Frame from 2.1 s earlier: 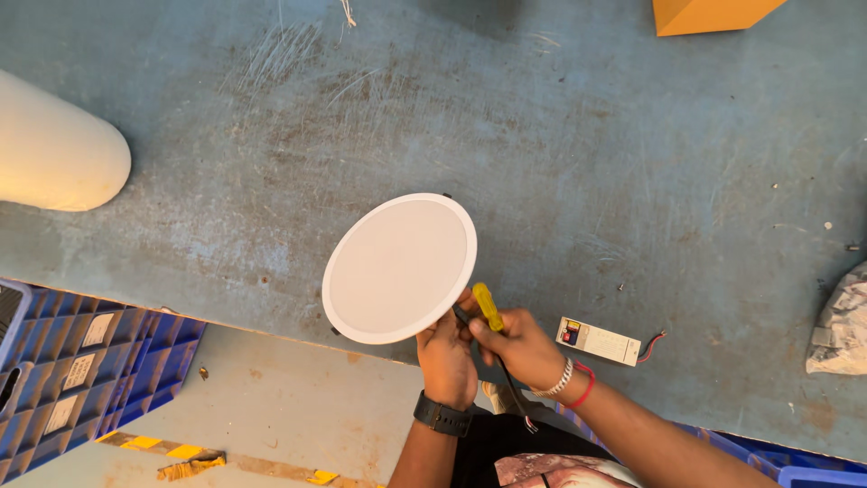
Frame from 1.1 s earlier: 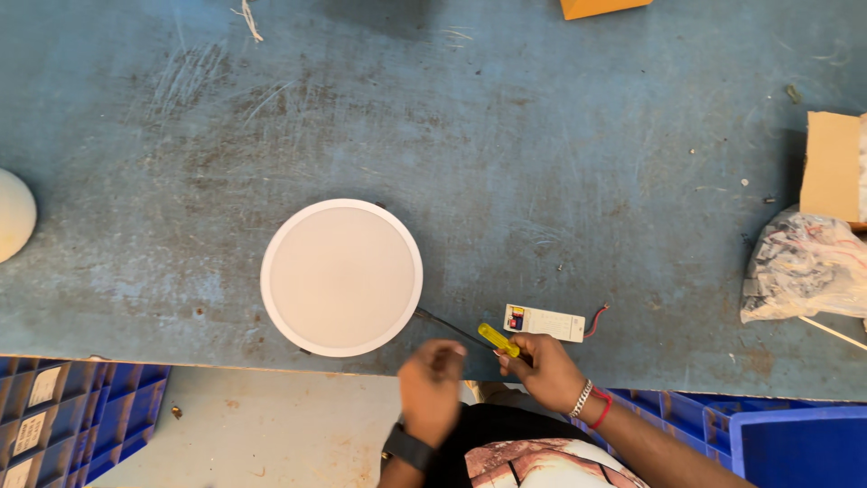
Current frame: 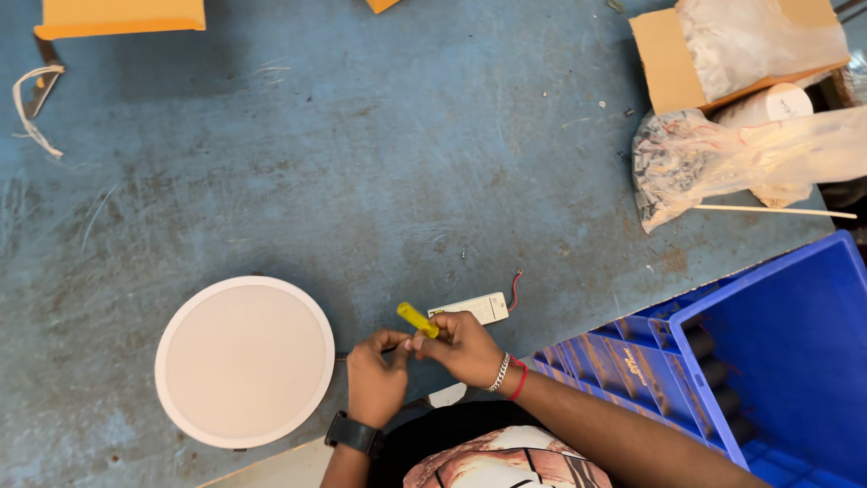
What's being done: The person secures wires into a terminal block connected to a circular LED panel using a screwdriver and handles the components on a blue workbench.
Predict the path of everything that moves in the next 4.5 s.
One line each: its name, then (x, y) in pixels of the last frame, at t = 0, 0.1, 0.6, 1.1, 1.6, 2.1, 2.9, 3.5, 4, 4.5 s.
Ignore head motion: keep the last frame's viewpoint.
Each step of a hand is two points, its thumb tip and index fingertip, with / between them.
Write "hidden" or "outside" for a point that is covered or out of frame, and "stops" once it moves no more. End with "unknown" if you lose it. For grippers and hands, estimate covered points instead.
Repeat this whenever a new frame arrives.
yellow-handled screwdriver: (421, 323) (420, 327) (431, 315) (454, 308) (447, 317) (451, 347) (460, 347) (459, 330) (446, 333) (443, 349)
left hand: (408, 341)/(409, 341) (409, 343)/(411, 342) (416, 339)/(415, 342) (421, 332)/(423, 334) (419, 332)/(421, 335) (422, 354)/(424, 355) (427, 350)/(427, 356) (417, 340)/(418, 344) (416, 337)/(418, 343) (416, 349)/(417, 342)
right hand: (417, 343)/(417, 343) (416, 346)/(416, 344) (423, 337)/(424, 339) (434, 329)/(435, 335) (433, 334)/(431, 338) (440, 359)/(437, 360) (437, 360)/(436, 363) (440, 343)/(434, 346) (428, 352)/(424, 353) (432, 353)/(427, 341)

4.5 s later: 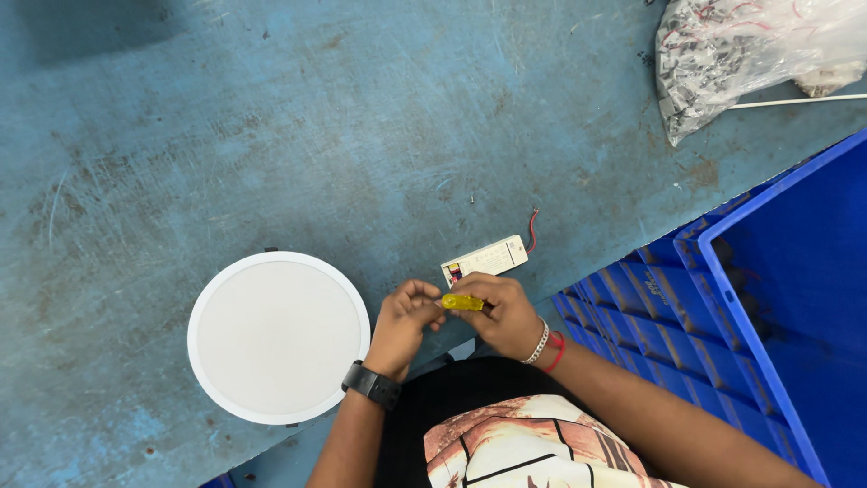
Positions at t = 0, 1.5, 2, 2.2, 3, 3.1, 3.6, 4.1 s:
yellow-handled screwdriver: (469, 302) (482, 285) (482, 286) (488, 280) (478, 275) (473, 281) (479, 289) (479, 279)
left hand: (440, 303)/(440, 296) (446, 295)/(454, 298) (454, 304)/(457, 309) (453, 303)/(455, 304) (445, 291)/(445, 294) (448, 294)/(446, 300) (452, 313)/(452, 315) (447, 298)/(448, 304)
right hand: (458, 309)/(451, 297) (463, 299)/(458, 296) (464, 299)/(462, 297) (469, 296)/(466, 293) (459, 297)/(456, 291) (459, 297)/(456, 293) (469, 315)/(470, 320) (461, 300)/(460, 302)

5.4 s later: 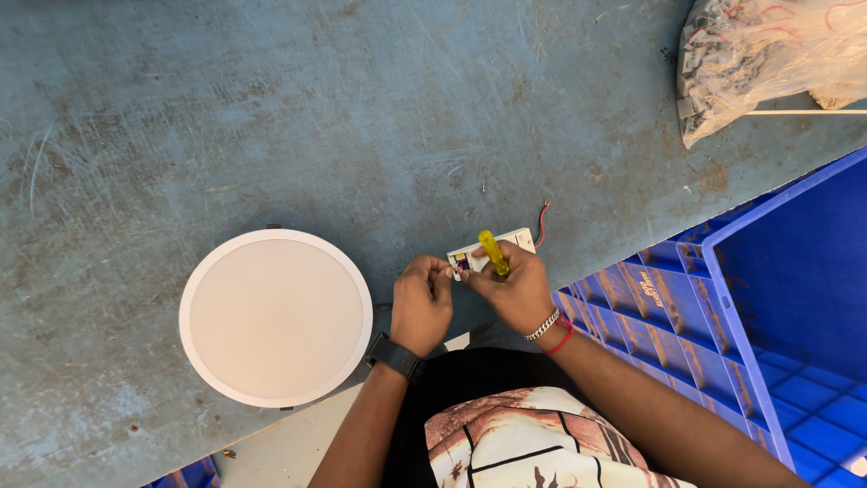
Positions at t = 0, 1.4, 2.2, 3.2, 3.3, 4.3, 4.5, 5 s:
yellow-handled screwdriver: (496, 256) (490, 255) (501, 218) (474, 230) stops
right hand: (466, 276)/(474, 262) (469, 274)/(469, 257) (490, 220)/(480, 232) (460, 248)/(464, 231) (460, 248)/(465, 230) (463, 254)/(462, 247) (465, 252)/(464, 245) (465, 248)/(462, 239)

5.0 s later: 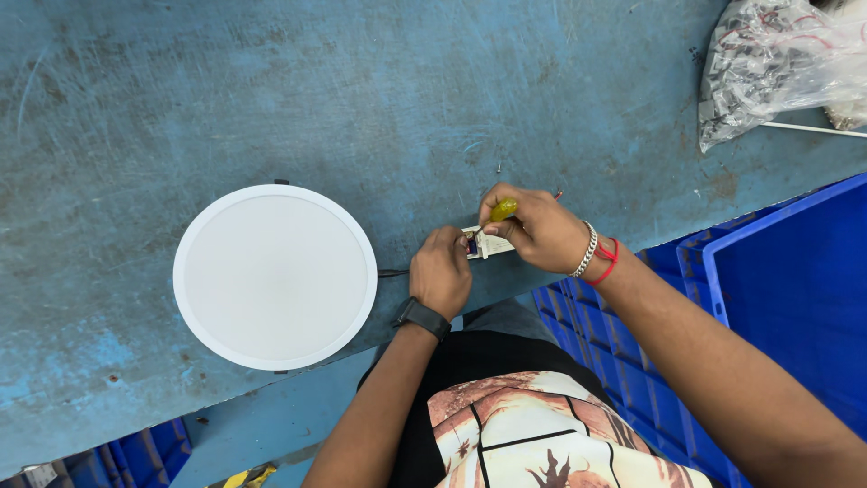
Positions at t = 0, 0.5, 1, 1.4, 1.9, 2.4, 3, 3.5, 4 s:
yellow-handled screwdriver: (501, 213) (506, 212) (511, 210) (507, 211) (500, 222) (499, 224) (504, 226) stops
right hand: (487, 226)/(486, 217) (490, 224)/(491, 214) (493, 224)/(494, 215) (492, 226)/(491, 217) (486, 235)/(487, 225) (486, 237)/(487, 227) (495, 236)/(489, 226) stops

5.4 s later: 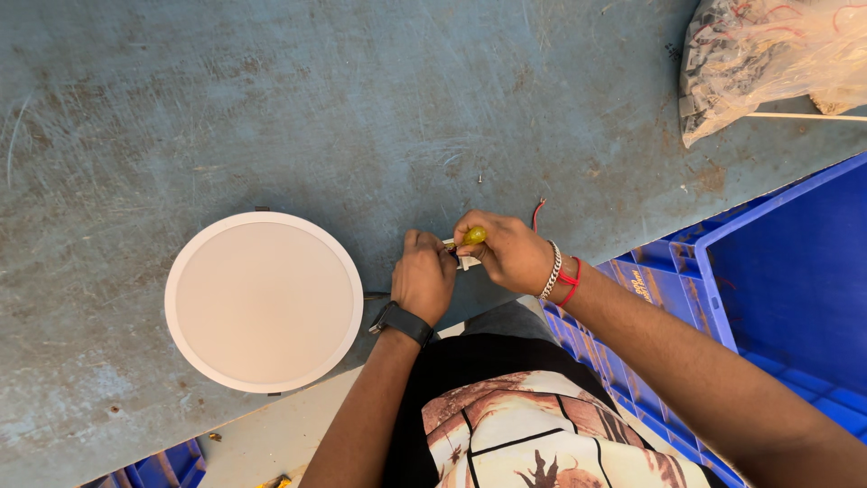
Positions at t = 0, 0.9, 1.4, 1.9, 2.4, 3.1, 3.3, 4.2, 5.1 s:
yellow-handled screwdriver: (473, 237) (474, 235) (480, 227) (483, 221) (482, 223) (478, 231) stops

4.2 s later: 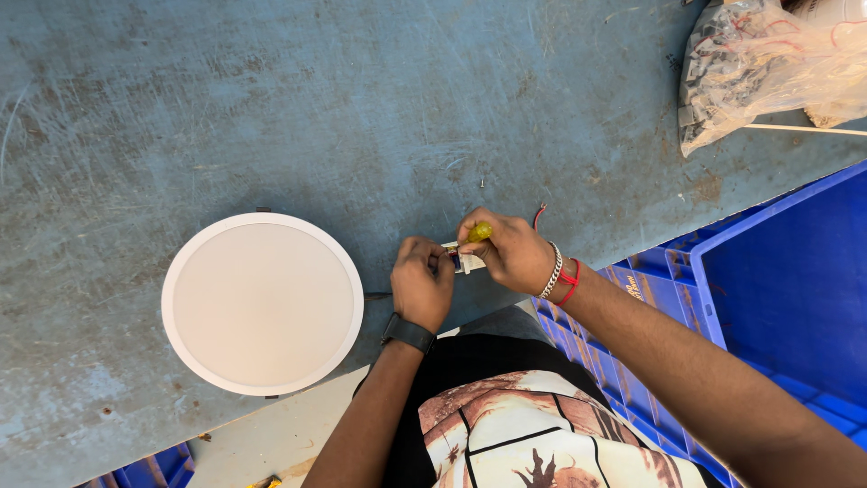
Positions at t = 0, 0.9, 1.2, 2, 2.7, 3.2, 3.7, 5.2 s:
yellow-handled screwdriver: (478, 233) (477, 235) (476, 235) (474, 234) (494, 220) (489, 226) stops
left hand: (445, 256)/(443, 256) (447, 254)/(443, 256) (446, 255)/(446, 254) (442, 263)/(446, 252) (438, 259)/(442, 252) (437, 250)/(439, 244) (439, 253)/(440, 248) (437, 252)/(435, 241)

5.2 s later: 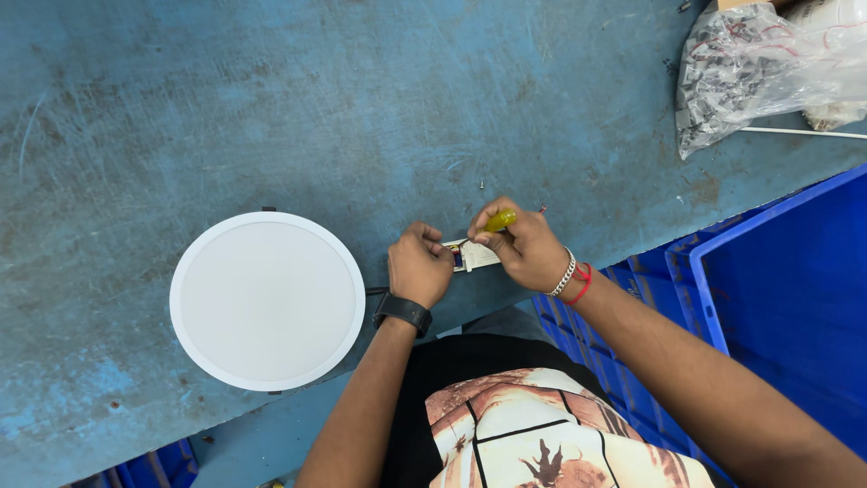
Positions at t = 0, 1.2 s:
yellow-handled screwdriver: (497, 222) (547, 226)
right hand: (481, 234)/(482, 225) (528, 235)/(530, 235)

